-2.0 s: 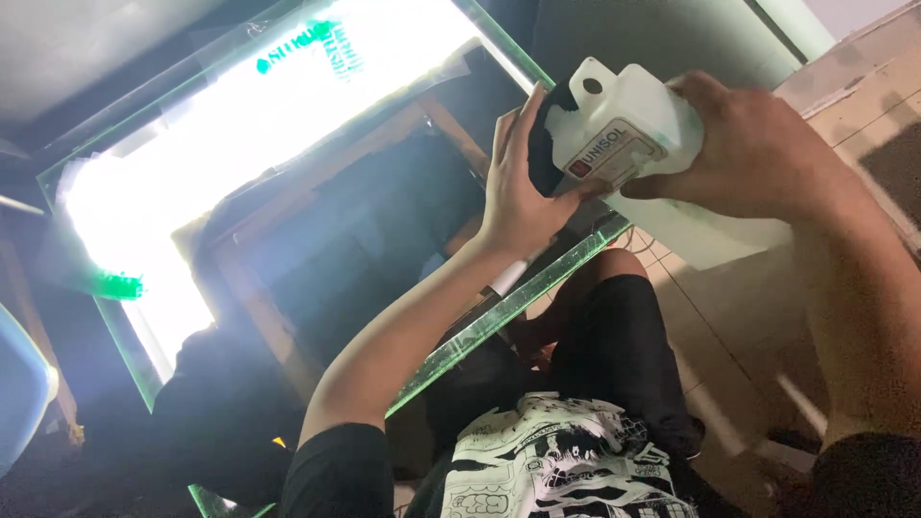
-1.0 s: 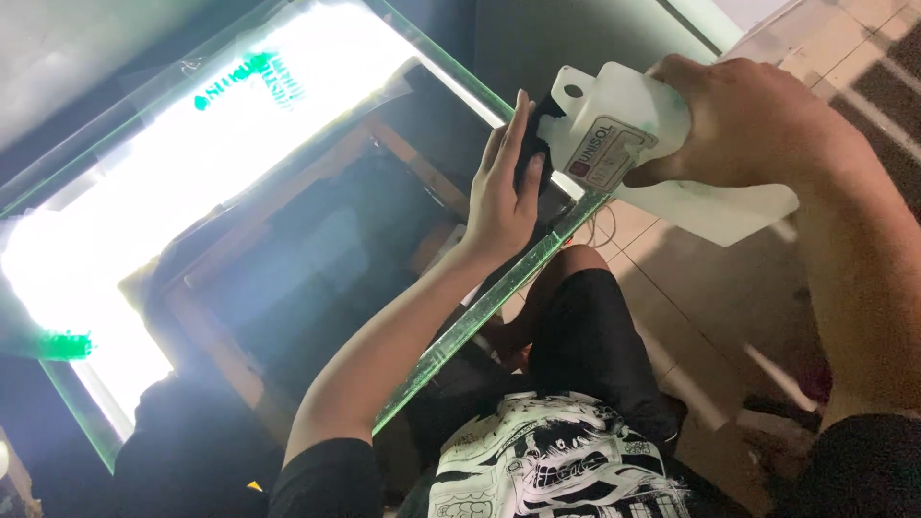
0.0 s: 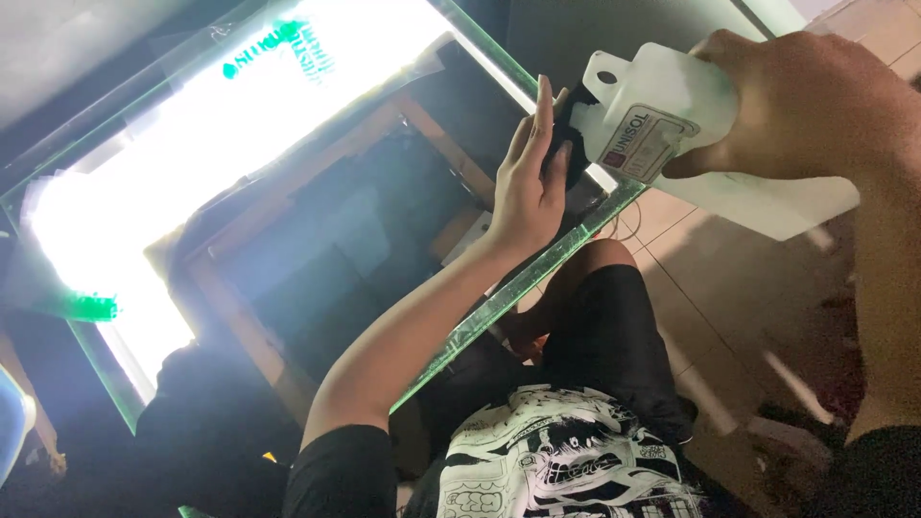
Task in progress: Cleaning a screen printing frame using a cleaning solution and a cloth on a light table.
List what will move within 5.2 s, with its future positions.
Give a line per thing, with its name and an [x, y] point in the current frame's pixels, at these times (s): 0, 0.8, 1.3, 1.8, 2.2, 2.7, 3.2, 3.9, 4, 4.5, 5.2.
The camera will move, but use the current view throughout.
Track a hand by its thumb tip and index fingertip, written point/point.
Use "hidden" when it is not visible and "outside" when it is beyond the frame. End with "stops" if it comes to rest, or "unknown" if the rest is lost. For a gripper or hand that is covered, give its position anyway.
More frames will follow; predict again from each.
white plastic Unisol bottle: [698, 141] [720, 138] [712, 141] [707, 141] [705, 143] [702, 136] [661, 168] [635, 127] [618, 129] stops
black cloth: [567, 141] [585, 130] [578, 136] [576, 141] [568, 143] [564, 141] [559, 149] [546, 172] [539, 175] [471, 155] [532, 233]
left hand: [564, 146]/[540, 84] [577, 133]/[561, 69] [573, 135]/[553, 77] [567, 142]/[549, 84] [570, 148]/[543, 84] [570, 143]/[559, 91] [551, 124]/[547, 97] [528, 140]/[522, 126] [531, 146]/[516, 127] [472, 112]/[460, 91] [522, 190]/[523, 176]
right hand: [667, 176]/[701, 62] [685, 176]/[729, 53] [677, 176]/[716, 64] [676, 183]/[702, 76] [674, 179]/[701, 77] [671, 179]/[692, 78] [650, 213]/[676, 129] [604, 160]/[679, 109] [588, 157]/[654, 107] [647, 199]/[673, 183] [557, 207]/[537, 212]

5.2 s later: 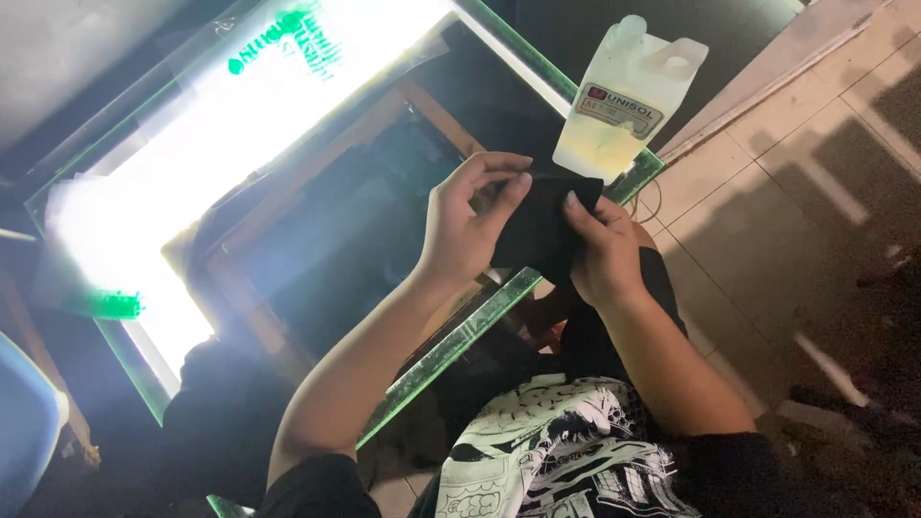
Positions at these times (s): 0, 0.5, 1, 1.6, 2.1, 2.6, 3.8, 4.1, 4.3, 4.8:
black cloth: [541, 219] [550, 257] [570, 253] [578, 262] [521, 262] [493, 283] [465, 294] [498, 279] [465, 297] [470, 304]
metal-handled squeegee: [508, 216] [508, 216] [508, 216] [494, 228] [466, 224] [454, 226] stops
left hand: [528, 174]/[530, 160] [549, 203]/[548, 174] [526, 210]/[524, 187] [493, 253]/[481, 223] [435, 255]/[463, 240] [429, 256]/[463, 243] stops
right hand: [567, 190]/[546, 197] [574, 235]/[540, 212] [590, 213]/[539, 227] [582, 233]/[556, 236] [511, 270]/[514, 270] [499, 311]/[487, 292] [479, 321]/[475, 303] [503, 290]/[498, 278] [470, 318]/[454, 308] [478, 330]/[457, 312]

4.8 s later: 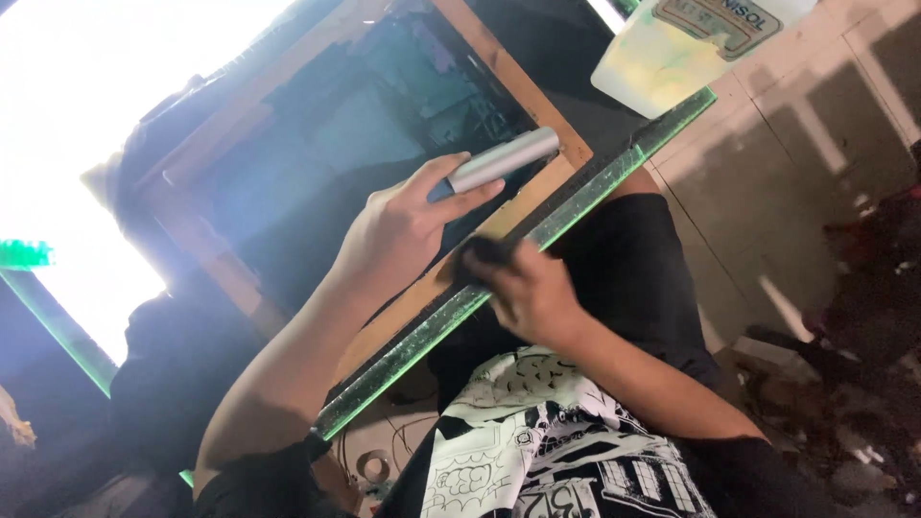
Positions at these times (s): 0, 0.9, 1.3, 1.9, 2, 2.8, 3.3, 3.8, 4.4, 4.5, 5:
black cloth: [484, 258] [479, 257] [548, 199] [472, 265] [517, 221] [512, 220] [485, 238] [545, 195] [467, 259] [531, 197] [489, 234]
left hand: [438, 199]/[489, 190] [436, 207]/[495, 189] [441, 208]/[495, 192] [442, 207]/[491, 192] [441, 206]/[491, 189] [447, 206]/[495, 193] [446, 209]/[494, 194] [454, 212]/[496, 196] [449, 206]/[493, 193] [452, 207]/[497, 191] [442, 206]/[491, 190]
right hand: [491, 287]/[469, 267] [490, 288]/[482, 276] [544, 212]/[550, 205] [458, 282]/[473, 290] [524, 226]/[543, 248] [515, 233]/[527, 241] [483, 262]/[488, 258] [538, 209]/[539, 197] [472, 286]/[470, 270] [523, 209]/[517, 193] [484, 258]/[484, 242]

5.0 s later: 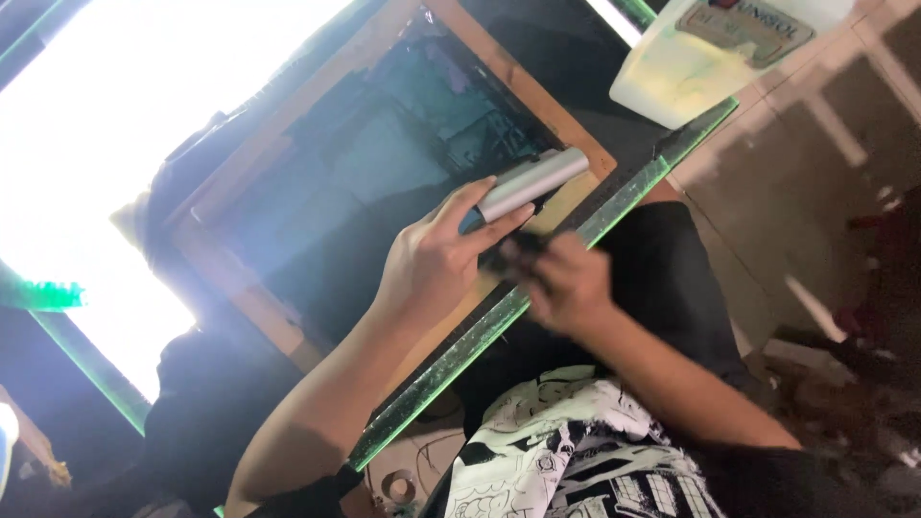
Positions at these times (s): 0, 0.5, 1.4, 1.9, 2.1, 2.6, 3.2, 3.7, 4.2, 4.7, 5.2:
black cloth: [518, 255] [524, 258] [523, 267] [532, 251] [532, 251] [500, 273] [510, 260] [533, 244] [515, 268] [596, 285] [538, 315]
left hand: [471, 229]/[522, 212] [474, 227]/[523, 212] [467, 225]/[520, 208] [472, 224]/[521, 209] [471, 223]/[523, 209] [473, 221]/[519, 209] [465, 213]/[514, 202] [467, 212]/[514, 201] [467, 212]/[512, 205] [468, 212]/[513, 207] [465, 207]/[506, 201]
right hand: [515, 279]/[513, 263] [529, 284]/[505, 274] [522, 293]/[497, 278] [537, 261]/[526, 251] [555, 253]/[530, 251] [523, 270]/[485, 268] [535, 265]/[489, 273] [550, 255]/[514, 259] [534, 290]/[504, 288] [589, 297]/[559, 254] [527, 322]/[511, 251]

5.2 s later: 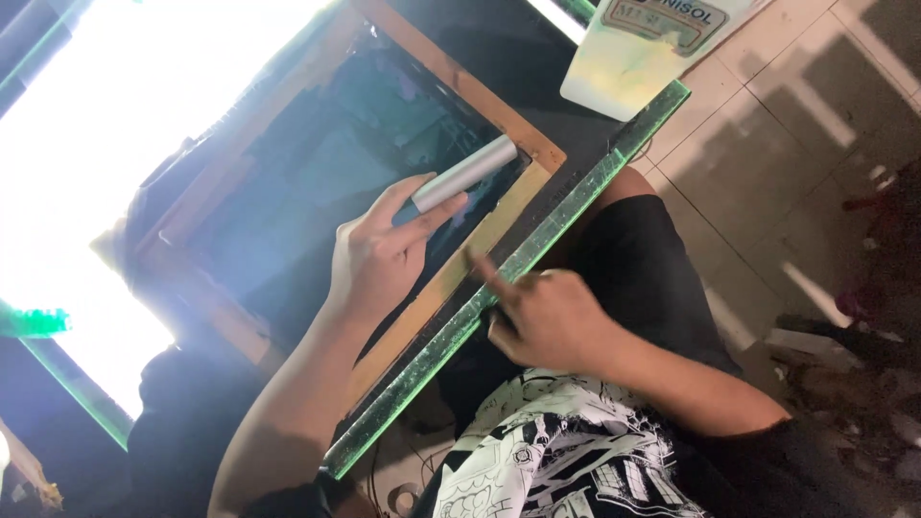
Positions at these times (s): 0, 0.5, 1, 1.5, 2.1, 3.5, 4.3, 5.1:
white plastic Unisol bottle: [656, 35] [656, 35] [656, 35] [656, 35] [656, 35] [656, 35] [656, 35] [674, 18]
black cloth: [504, 314] [550, 244] [536, 256] [543, 259] [542, 255] [561, 258] [445, 305] [436, 291]
metal-handled squeegee: [463, 177] [423, 142] [346, 119] [326, 56] [398, 82] [395, 42] stops
left hand: [419, 212]/[458, 204] [392, 197]/[418, 173] [312, 154]/[306, 112] [296, 111]/[328, 72] [370, 143]/[415, 100] [436, 253]/[418, 209] [398, 271]/[408, 281] [444, 262]/[433, 255]
right hand: [493, 321]/[474, 253] [542, 245]/[537, 223] [542, 250]/[517, 211] [548, 250]/[522, 211] [547, 246]/[518, 197] [551, 229]/[517, 203] [648, 176]/[656, 141] [621, 54]/outside

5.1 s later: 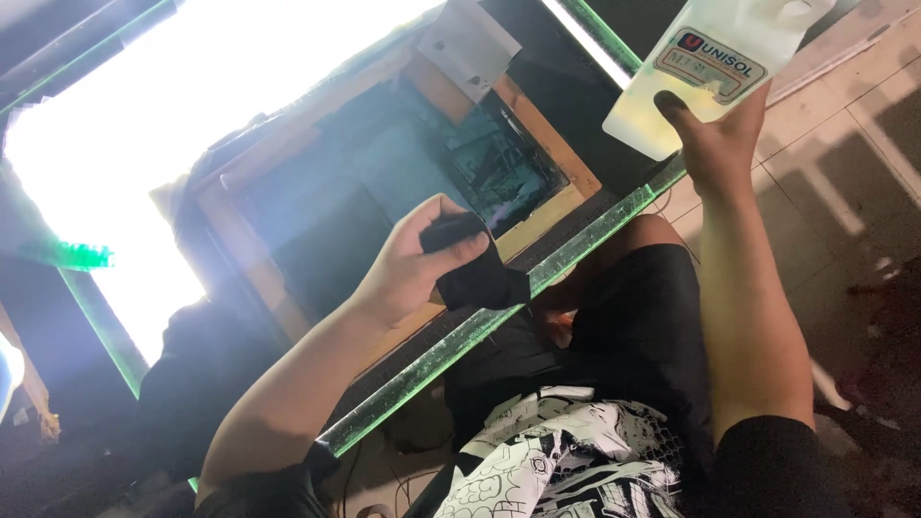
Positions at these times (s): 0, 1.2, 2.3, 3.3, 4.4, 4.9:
white plastic Unisol bottle: [712, 69] [589, 226] [636, 184] [626, 152] [591, 201] [718, 58]
left hand: [485, 241]/[474, 235] [470, 211]/[468, 215] [462, 210]/[477, 208] [446, 207]/[466, 197] [461, 215]/[483, 201] [462, 220]/[482, 216]
right hand: [662, 94]/[726, 51] [608, 250]/[624, 190] [614, 183]/[577, 176] [608, 172]/[591, 181] [601, 219]/[624, 164] [677, 91]/[758, 42]

